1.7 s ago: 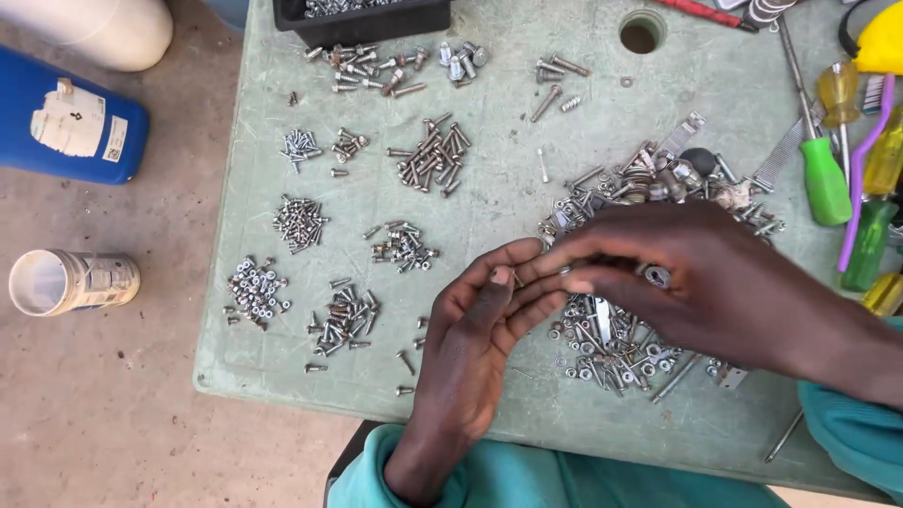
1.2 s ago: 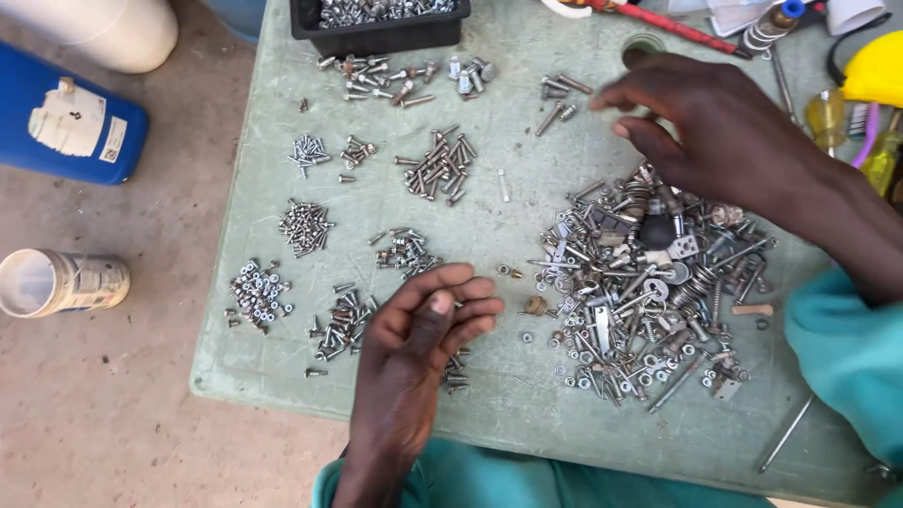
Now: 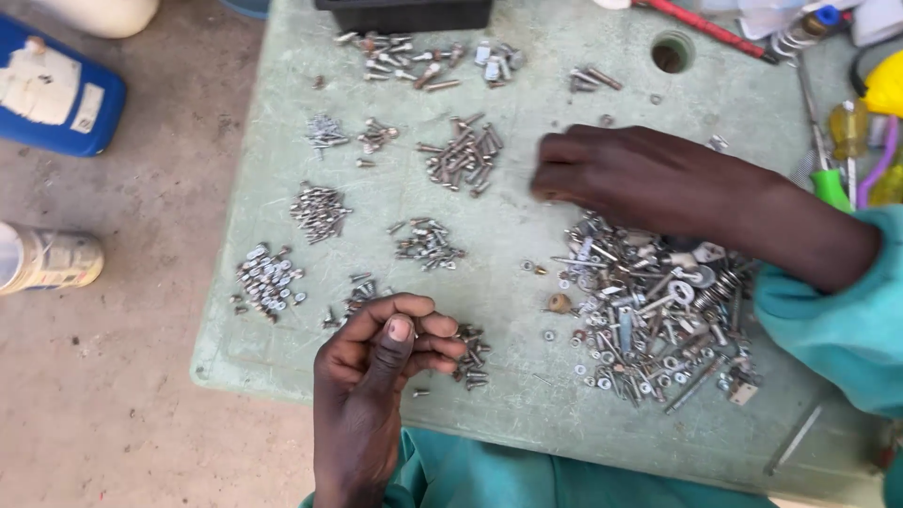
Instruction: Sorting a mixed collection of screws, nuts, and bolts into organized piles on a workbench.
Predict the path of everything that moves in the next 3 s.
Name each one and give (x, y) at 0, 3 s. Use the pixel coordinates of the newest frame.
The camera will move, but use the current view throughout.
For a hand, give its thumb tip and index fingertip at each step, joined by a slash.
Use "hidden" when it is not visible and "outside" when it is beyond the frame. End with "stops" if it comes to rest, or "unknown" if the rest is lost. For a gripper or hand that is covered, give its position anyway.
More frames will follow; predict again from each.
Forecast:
left hand: (401, 321)/(429, 308) (450, 246)/(398, 166)

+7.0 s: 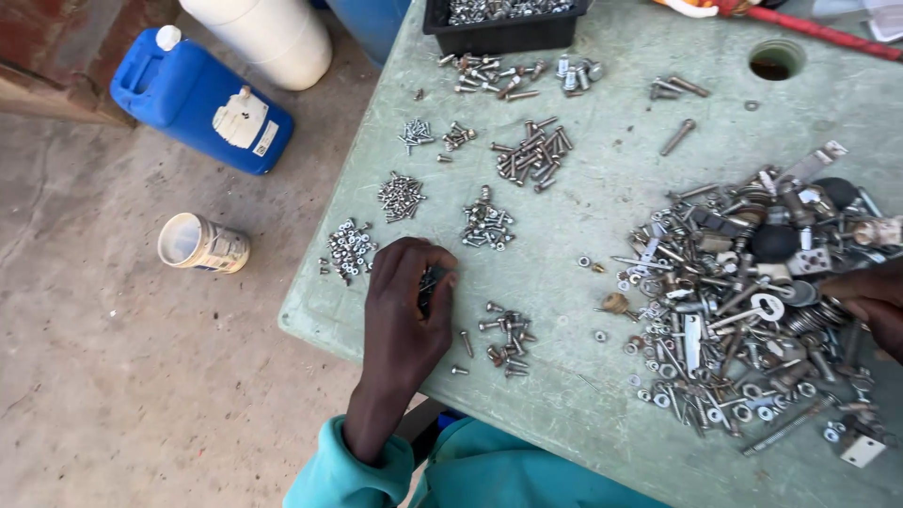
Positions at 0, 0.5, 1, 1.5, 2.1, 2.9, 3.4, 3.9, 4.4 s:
heap of mixed screws, nuts and bolts: (748, 303) (748, 303) (748, 303) (748, 303) (751, 293) (712, 273) (713, 265) (725, 255) (750, 255)
left hand: (447, 277)/(451, 268) (480, 347)/(473, 300) (535, 333)/(541, 333) (533, 319)/(544, 313) (567, 339)/(541, 310) (689, 390)/(702, 378) (735, 350)/(740, 356) (773, 409)/(769, 366) (765, 353)/(768, 342)
right hand: (849, 301)/(816, 287) (858, 297)/(831, 269) (852, 298)/(824, 268) (857, 314)/(822, 281) (706, 359)/(673, 307) (750, 273)/(711, 243) (800, 252)/(723, 221) (850, 279)/(800, 251) (789, 418)/(778, 381)

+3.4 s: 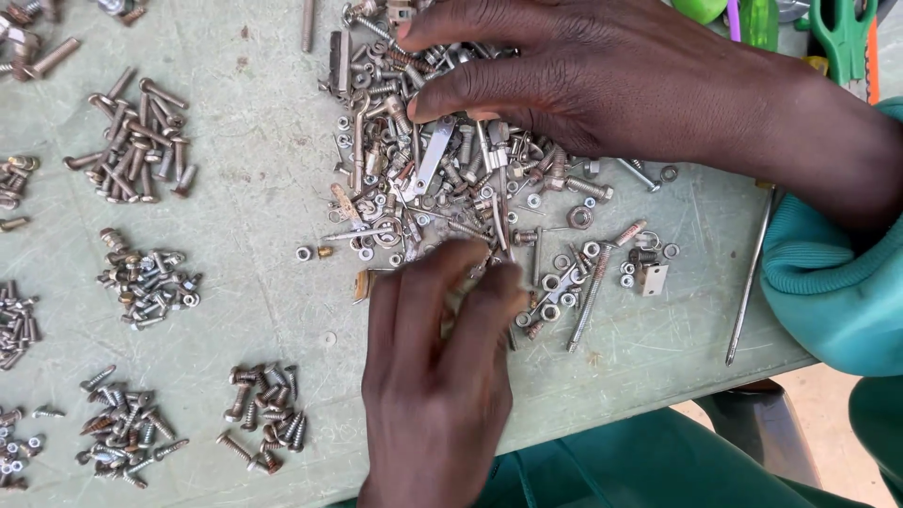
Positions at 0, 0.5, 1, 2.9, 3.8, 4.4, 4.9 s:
heap of mixed screws, nuts and bolts: (466, 148) (468, 131) (488, 119) (509, 99) stops
short silver bolt: hidden hidden hidden hidden (643, 187) (610, 203) hidden
left hand: (509, 281)/(518, 284) (584, 307)/(558, 260) (534, 277)/(534, 252) (533, 326)/(554, 291) (568, 279)/(556, 246) (543, 258)/(535, 241) (512, 234)/(513, 217)
right hand: (526, 91)/(421, 101) (579, 108)/(506, 106) (601, 314)/(574, 273) unknown

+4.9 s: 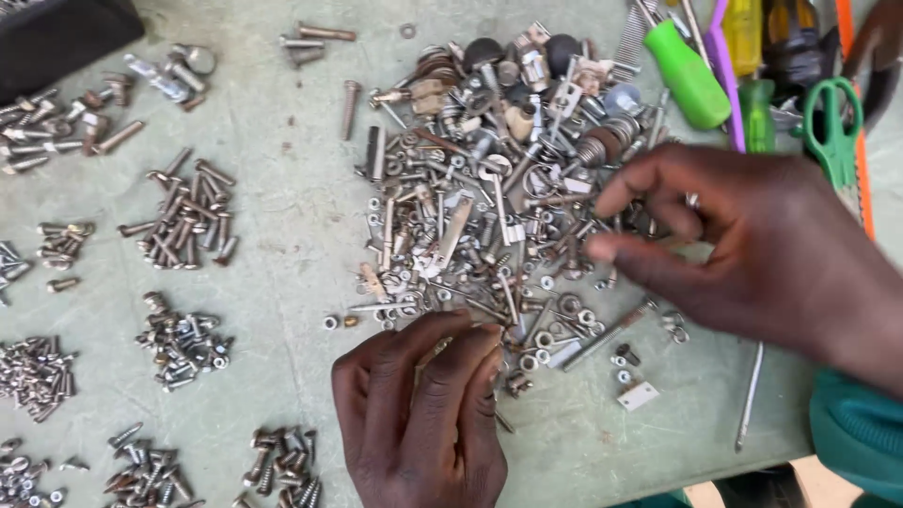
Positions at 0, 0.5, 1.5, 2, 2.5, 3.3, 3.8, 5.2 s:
thick hex bolt: hidden hidden (221, 43) (193, 34) hidden hidden hidden hidden
left hand: (494, 347)/(497, 327) (460, 370)/(465, 358) (444, 402)/(468, 380) (458, 399)/(472, 381) (437, 396)/(471, 350) (476, 407)/(489, 365) (477, 353)/(469, 348) (440, 393)/(437, 342)
right hand: (604, 253)/(611, 226) (756, 104)/(772, 127) (242, 7)/(196, 22) outside/(198, 19) (492, 200)/(452, 173) (237, 110)/(175, 107) (228, 84)/(214, 79) (548, 254)/(526, 229)

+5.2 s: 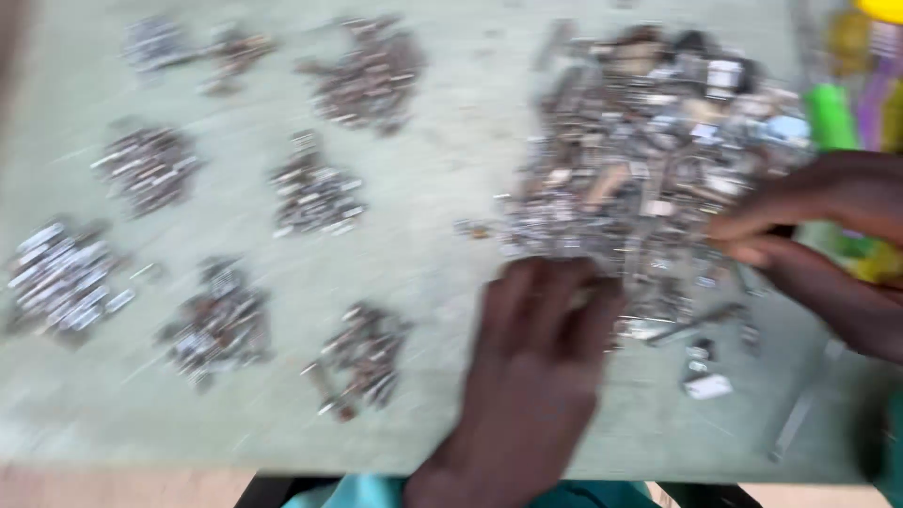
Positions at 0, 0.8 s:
left hand: (599, 334)/(626, 286) (614, 311)/(659, 314)
right hand: (744, 254)/(721, 226) (763, 279)/(731, 249)

